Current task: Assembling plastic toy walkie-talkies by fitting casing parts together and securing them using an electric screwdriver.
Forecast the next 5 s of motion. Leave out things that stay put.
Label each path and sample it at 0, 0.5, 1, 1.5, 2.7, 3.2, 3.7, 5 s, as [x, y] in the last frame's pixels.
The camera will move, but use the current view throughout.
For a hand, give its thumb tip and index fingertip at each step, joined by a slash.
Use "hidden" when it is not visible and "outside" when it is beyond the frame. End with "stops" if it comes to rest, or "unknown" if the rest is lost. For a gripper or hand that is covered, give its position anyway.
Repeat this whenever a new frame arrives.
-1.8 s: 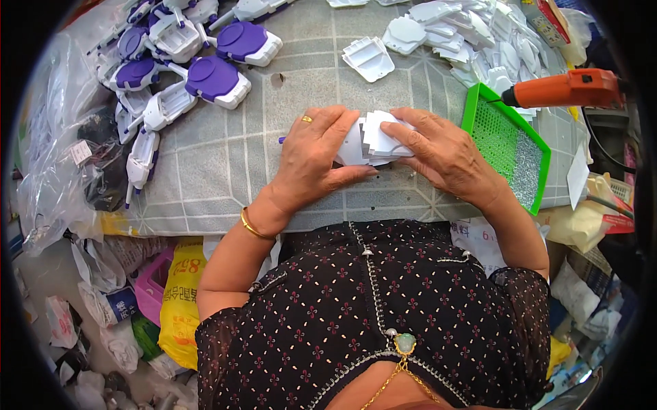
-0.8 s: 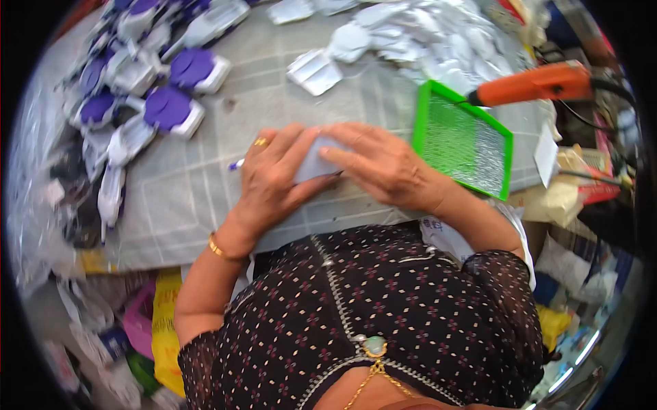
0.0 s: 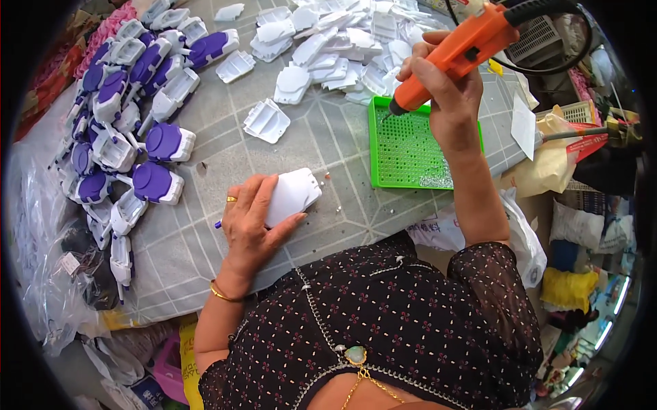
orange electric screwdriver: [459, 53] [460, 108] [415, 122] [416, 124] [455, 71] [460, 19] stops
white and purple toy walkie-talkie: [277, 201] [280, 200] [277, 201] [279, 200] [279, 202] [192, 320] hidden hidden
white and purple toy walkie-talkie: [168, 141] [168, 141] [168, 141] [168, 141] [168, 141] [168, 141] [168, 141] [238, 150]
white plastic battery cover: [267, 121] [267, 121] [267, 121] [267, 121] [267, 121] [267, 121] [239, 143] [269, 135]
left hand: [297, 215]/[274, 178] [299, 213]/[276, 178] [297, 213]/[274, 179] [297, 213]/[275, 177] [306, 211]/[278, 177] [175, 323]/[196, 304] [214, 296]/[212, 297] [201, 149]/[232, 126]
right hand: [415, 65]/[425, 35] [434, 90]/[427, 88] [368, 129]/[369, 119] [356, 138]/[357, 122] [391, 77]/[392, 73] [298, 133]/[283, 102] [262, 163]/[244, 133] [623, 122]/[603, 104]

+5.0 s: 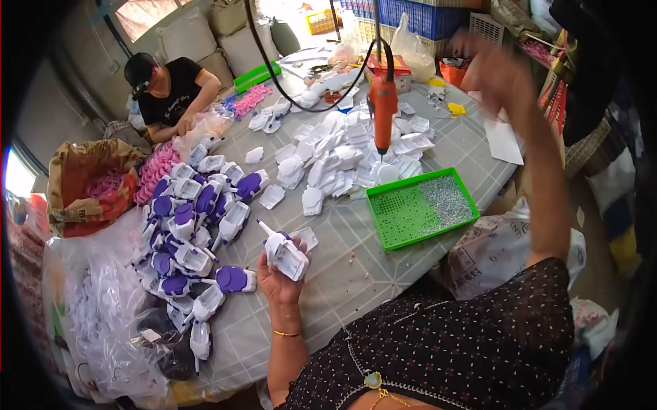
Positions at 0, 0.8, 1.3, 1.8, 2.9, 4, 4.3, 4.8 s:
white plastic battery cover: [312, 201] [307, 204] [283, 238] [290, 243] [284, 263] [288, 267] stops
left hand: [260, 255]/[278, 238] [244, 261]/[264, 239] [252, 259]/[267, 236] [252, 258]/[267, 236] [249, 261]/[267, 240] [250, 264]/[272, 240] [248, 263]/[271, 240] [253, 261]/[278, 239]
right hand: [486, 76]/[470, 83] [321, 202]/[300, 201] [301, 239]/[273, 241] [306, 257]/[276, 237] [307, 271]/[277, 262] [307, 285]/[285, 269] [308, 283]/[281, 262] [311, 282]/[288, 263]

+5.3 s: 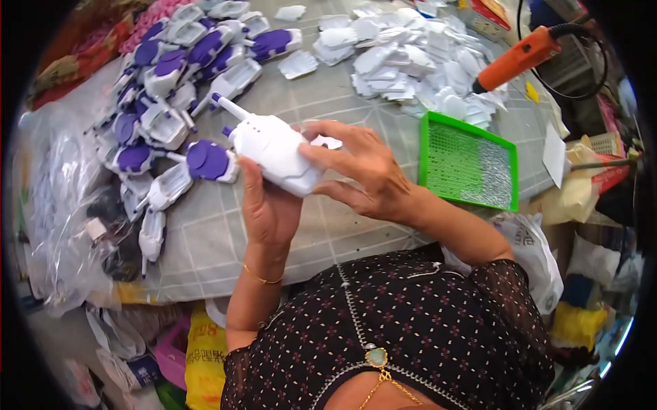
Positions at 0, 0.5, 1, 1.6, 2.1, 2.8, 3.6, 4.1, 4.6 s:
orange electric screwdriver: [516, 59] [516, 59] [516, 59] [516, 59] [532, 100] [518, 101] [521, 126] [440, 147] [432, 148]
white and purple toy walkie-talkie: [275, 154] [318, 185] [329, 206] [339, 205] [356, 193] stops
white plastic battery cover: [291, 165] [339, 181] [341, 194] [354, 196] [369, 185] stops
left hand: [231, 161]/[271, 122] [303, 248]/[277, 205] [358, 227]/[318, 168] [357, 216]/[341, 181] [370, 206]/[358, 168] stops
right hand: [316, 204]/[296, 159] [353, 213]/[337, 156] [362, 208]/[355, 166] [504, 110]/[533, 85] [497, 74]/[500, 69] [484, 88]/[484, 92] [525, 104]/[505, 107] [466, 135]/[443, 130] [464, 137]/[441, 130]

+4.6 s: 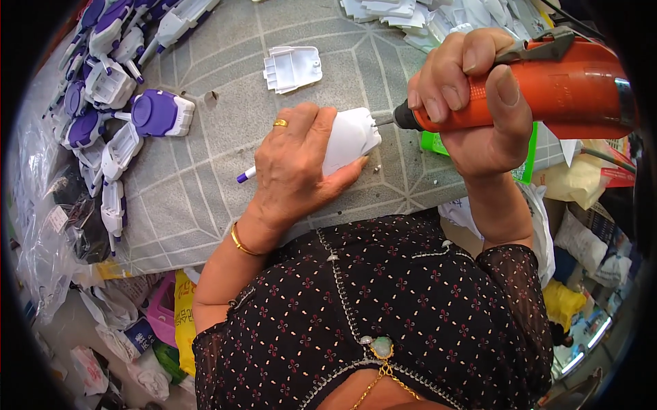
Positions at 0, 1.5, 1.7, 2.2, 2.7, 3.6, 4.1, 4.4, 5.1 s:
orange electric screwdriver: [524, 92] [596, 183] hidden hidden hidden hidden hidden hidden hidden
white and purple toy walkie-talkie: [331, 145] [331, 143] [330, 148] [191, 286] hidden hidden hidden hidden hidden
white and purple toy walkie-talkie: hidden hidden hidden hidden hidden [213, 84] [224, 119] [220, 111] [236, 109]
white plastic battery cover: [293, 69] [293, 69] [293, 69] [293, 69] [293, 69] [293, 66] [293, 65] [309, 57] [264, 127]
left hand: [352, 160]/[334, 111] [355, 156]/[335, 112] [355, 163]/[333, 119] [177, 300]/[197, 265] [225, 234]/[229, 231] [173, 160]/[204, 112] [164, 110]/[243, 67] [163, 109]/[226, 70] [179, 107]/[218, 71]
right hand: [518, 84]/[473, 64] [504, 75]/[476, 55] unknown

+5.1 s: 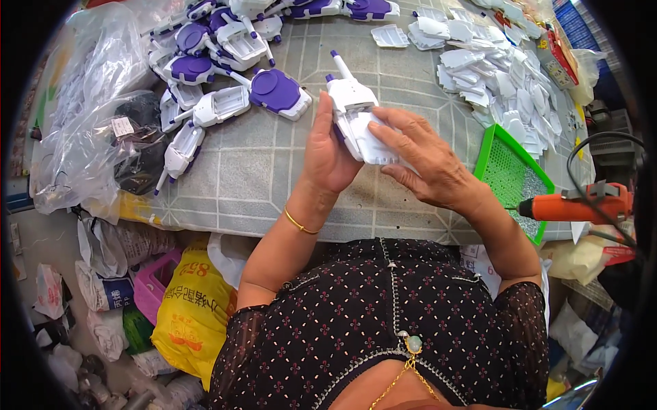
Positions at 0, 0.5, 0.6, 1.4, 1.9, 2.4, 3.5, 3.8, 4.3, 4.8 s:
orange electric screwdriver: [578, 206] [578, 206] [578, 206] [578, 206] [578, 206] [578, 206] [588, 153] [576, 143] [569, 138] [568, 139]
white and purple toy walkie-talkie: [357, 118] [368, 125] [371, 126] [376, 131] [356, 114] [392, 140] [409, 159] [414, 164] stops
white plastic battery cover: [378, 138] [375, 142] [376, 142] [379, 151] [365, 125] [407, 144] [419, 158] [422, 161] stops
left hand: [313, 95]/[356, 85] [322, 96]/[375, 94] [324, 97]/[377, 95] [332, 101]/[380, 101] [320, 98]/[365, 86] [398, 170]/[397, 123] unknown
right hand: [385, 169]/[374, 126] [393, 176]/[381, 138] [395, 175]/[382, 140] [397, 183]/[387, 158] [384, 159]/[380, 113] [419, 163]/[416, 133] [554, 145]/[557, 140] [546, 125]/[544, 125] stops

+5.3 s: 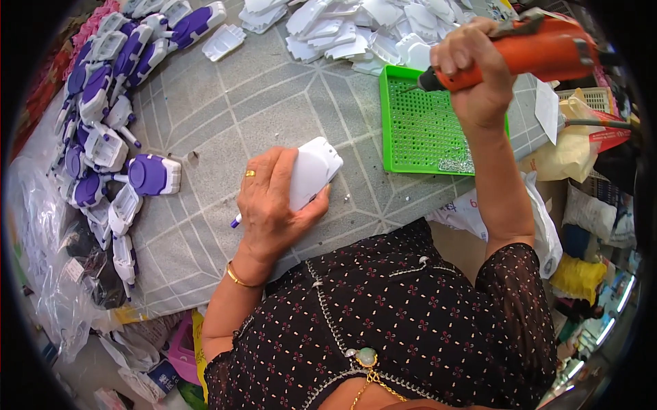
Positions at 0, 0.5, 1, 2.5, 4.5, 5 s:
orange electric screwdriver: [510, 56] [426, 100] [404, 102] [473, 53] [466, 5] [466, 5]
white and purple toy walkie-talkie: [154, 174] [154, 174] [154, 174] [154, 174] [229, 156] [230, 168]
white plastic battery cover: [223, 42] [223, 42] [223, 42] [223, 42] [222, 33] [235, 137]
left hand: [318, 187]/[295, 149] [319, 185]/[297, 148] [320, 186]/[297, 148] [323, 183]/[293, 142] [184, 173]/[202, 151] [209, 179]/[209, 155]
right hand: [473, 36]/[469, 40] [415, 91]/[390, 78] [399, 94]/[378, 81] [412, 22]/[406, 10] [238, 38]/[227, 34] [244, 146]/[238, 108]

